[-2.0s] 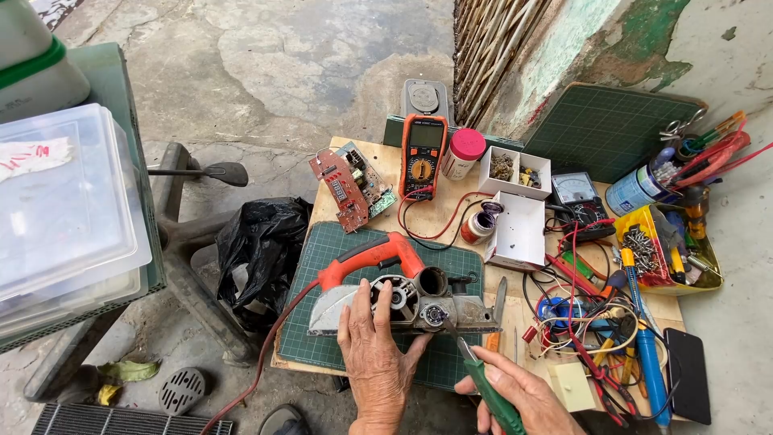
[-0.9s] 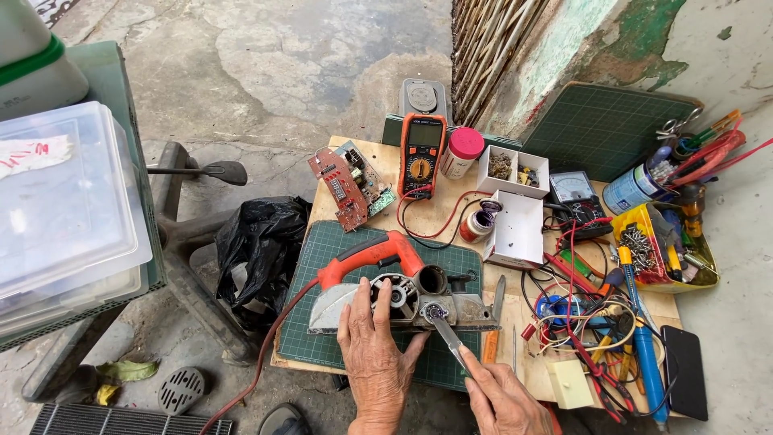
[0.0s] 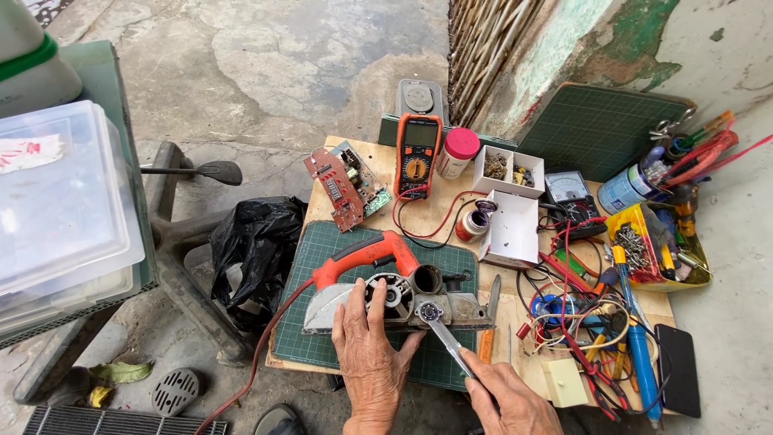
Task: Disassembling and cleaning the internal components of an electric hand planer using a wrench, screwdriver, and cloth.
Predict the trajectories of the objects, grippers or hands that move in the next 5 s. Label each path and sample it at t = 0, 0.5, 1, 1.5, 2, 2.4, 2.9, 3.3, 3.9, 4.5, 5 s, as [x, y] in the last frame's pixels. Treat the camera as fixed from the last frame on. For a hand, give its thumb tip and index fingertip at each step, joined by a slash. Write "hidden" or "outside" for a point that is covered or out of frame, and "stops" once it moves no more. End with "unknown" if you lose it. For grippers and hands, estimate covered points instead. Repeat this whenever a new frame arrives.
green utility knife: [466, 366] [473, 349] [473, 358] [477, 358] [473, 366] [487, 355] [499, 360] [487, 358] [481, 358] [466, 356] [459, 357]
left hand: [419, 329]/[382, 284] [420, 328]/[381, 287] [422, 326]/[381, 286] [421, 325]/[380, 286] [423, 321]/[379, 288] [416, 337]/[387, 281] [422, 325]/[403, 262] [428, 326]/[418, 271] stops
right hand: [470, 381]/[465, 344] [476, 358]/[464, 331] [475, 362]/[465, 338] [479, 361]/[467, 340] [475, 373]/[466, 342] [492, 366]/[483, 334] [499, 367]/[491, 334] [490, 367]/[482, 336] [483, 367]/[478, 335] [465, 367]/[461, 329] [457, 370]/[452, 334]

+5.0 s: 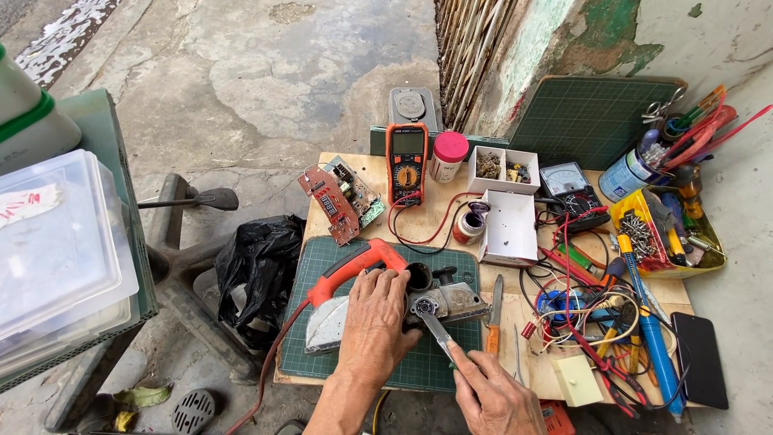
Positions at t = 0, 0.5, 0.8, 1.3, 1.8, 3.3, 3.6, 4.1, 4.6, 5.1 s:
green utility knife: [458, 362] [467, 354] [506, 339] [634, 313] [661, 287] [488, 209] [490, 209] [496, 208] [512, 215] [535, 219]
left hand: [413, 333]/[408, 275] [415, 333]/[409, 275] [419, 336]/[408, 276] [418, 337]/[405, 265] [409, 337]/[399, 264] [396, 286]/[398, 263] [393, 285]/[399, 264] [392, 284]/[401, 266] [397, 290]/[400, 266] [413, 297]/[399, 264]
right hand: [457, 376]/[448, 340] [470, 370]/[460, 330] [514, 354]/[506, 324] [625, 271]/[608, 259] [680, 292]/[605, 256] [472, 213]/[483, 225] [475, 214]/[486, 230] [476, 212]/[480, 234] [495, 211]/[491, 224] [523, 209]/[513, 223]

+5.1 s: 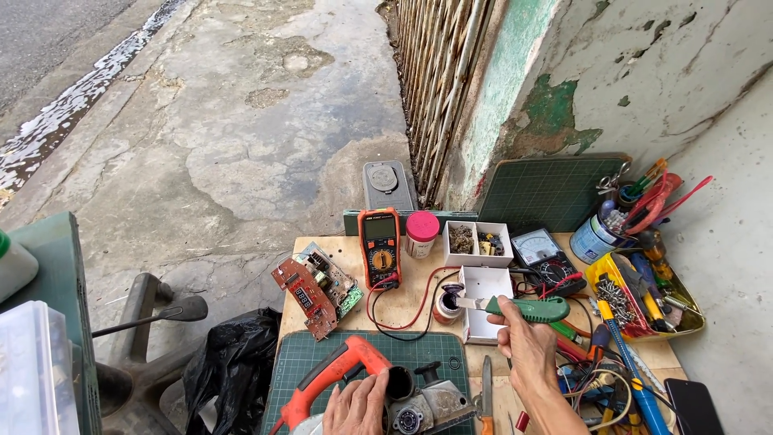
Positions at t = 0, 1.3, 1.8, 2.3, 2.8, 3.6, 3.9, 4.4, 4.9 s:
orange and grey electric hand planer: [372, 400] [374, 419] stops
green utility knife: [515, 308] outside outside outside outside outside outside outside outside
left hand: [399, 407]/[382, 368] outside/[391, 395] outside/[393, 395] outside/[393, 397] outside/[392, 399] outside/[391, 403] outside/[392, 398] outside/[387, 413] outside/[390, 408]
right hand: [501, 300]/[494, 313] outside/[482, 429] outside outside outside outside outside outside outside

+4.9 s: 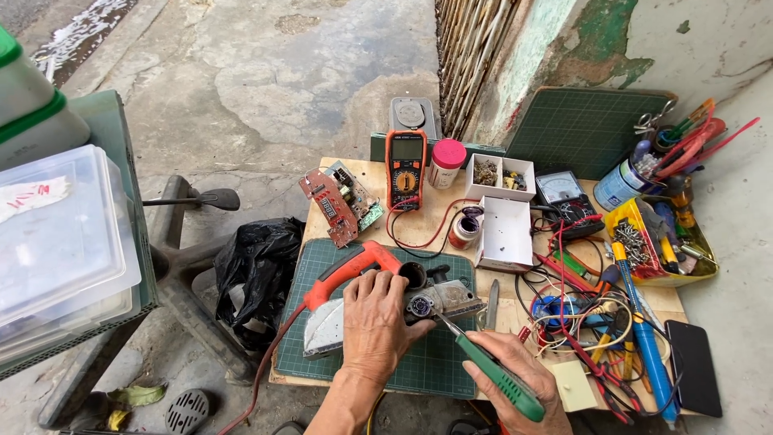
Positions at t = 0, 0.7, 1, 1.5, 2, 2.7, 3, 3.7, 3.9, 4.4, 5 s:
green utility knife: [490, 367] [494, 367] [485, 372] [466, 380] [466, 380] [484, 344] [475, 346] [474, 339] [470, 338] [479, 347] [467, 378]
left hand: [430, 324]/[405, 288] [418, 324]/[408, 283] [430, 330]/[406, 287] [413, 331]/[409, 284] [415, 331]/[410, 284] [414, 331]/[411, 283] [417, 329]/[410, 284] [418, 327]/[409, 283] [418, 326]/[408, 284] [429, 331]/[407, 285] [415, 323]/[408, 283]
right hand: [471, 367]/[466, 333] [473, 365]/[471, 330] [464, 374]/[464, 335] [460, 381]/[453, 353] [452, 387]/[449, 351] [464, 351]/[462, 318] [456, 352]/[456, 323] [455, 345]/[454, 321] [449, 346]/[448, 323] [459, 351]/[458, 322] [465, 392]/[450, 351]

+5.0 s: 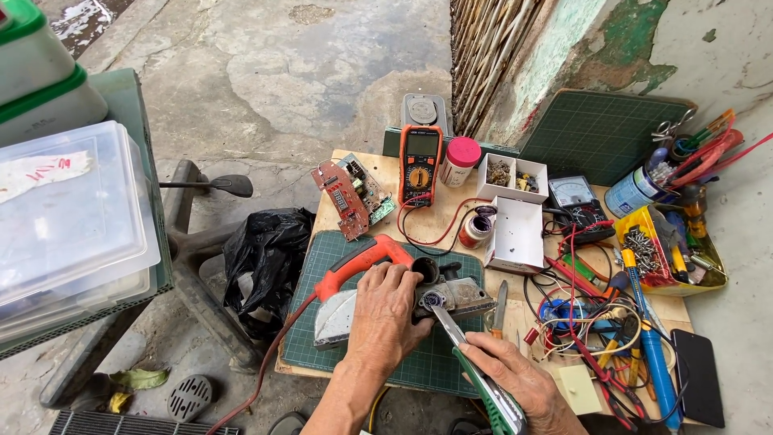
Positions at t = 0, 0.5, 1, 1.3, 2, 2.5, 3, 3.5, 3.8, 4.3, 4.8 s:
green utility knife: [479, 376] [490, 368] [496, 364] [475, 370] [468, 364] [490, 359] [473, 350] [482, 358] [489, 353] [486, 353] [486, 343]
right hand: [477, 389]/[462, 348] [476, 378]/[469, 341] [479, 372]/[472, 328] [465, 375]/[461, 340] [459, 370]/[455, 344] [473, 361]/[473, 326] [461, 352]/[452, 320] [468, 364]/[456, 326] [473, 362]/[466, 315] [471, 363]/[463, 326] [470, 350]/[460, 317]

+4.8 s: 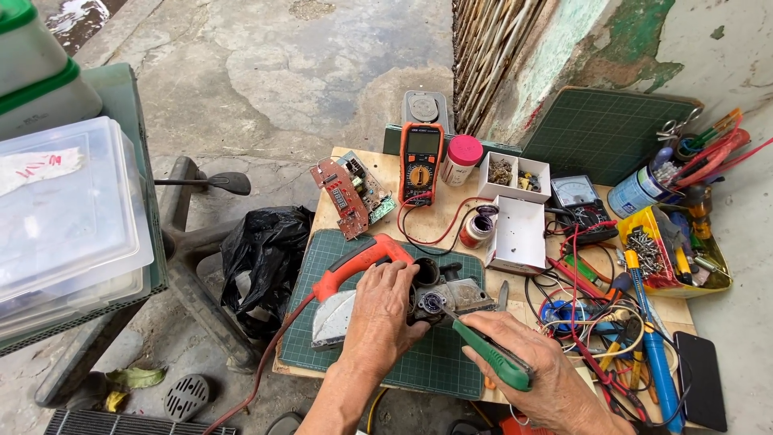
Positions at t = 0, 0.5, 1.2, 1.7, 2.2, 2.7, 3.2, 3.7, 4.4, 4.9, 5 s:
green utility knife: [484, 348] [482, 348] [484, 348] [479, 344] [484, 344] [480, 351] [475, 379] [477, 373] [484, 355] [490, 360] [496, 354]
left hand: [423, 324]/[417, 268] [422, 324]/[417, 268] [423, 322]/[417, 273] [424, 320]/[416, 282] [427, 320]/[416, 284] [439, 324]/[414, 285] [427, 325]/[419, 278] [426, 318]/[419, 280] stops
right hand: [468, 355]/[458, 321] [466, 354]/[456, 319] [468, 355]/[458, 320] [463, 353]/[453, 321] [466, 351]/[456, 318] [464, 361]/[453, 322] [472, 408]/[454, 350] [462, 419]/[453, 341] [469, 363]/[460, 325] [473, 367]/[465, 331] [475, 359]/[471, 320]

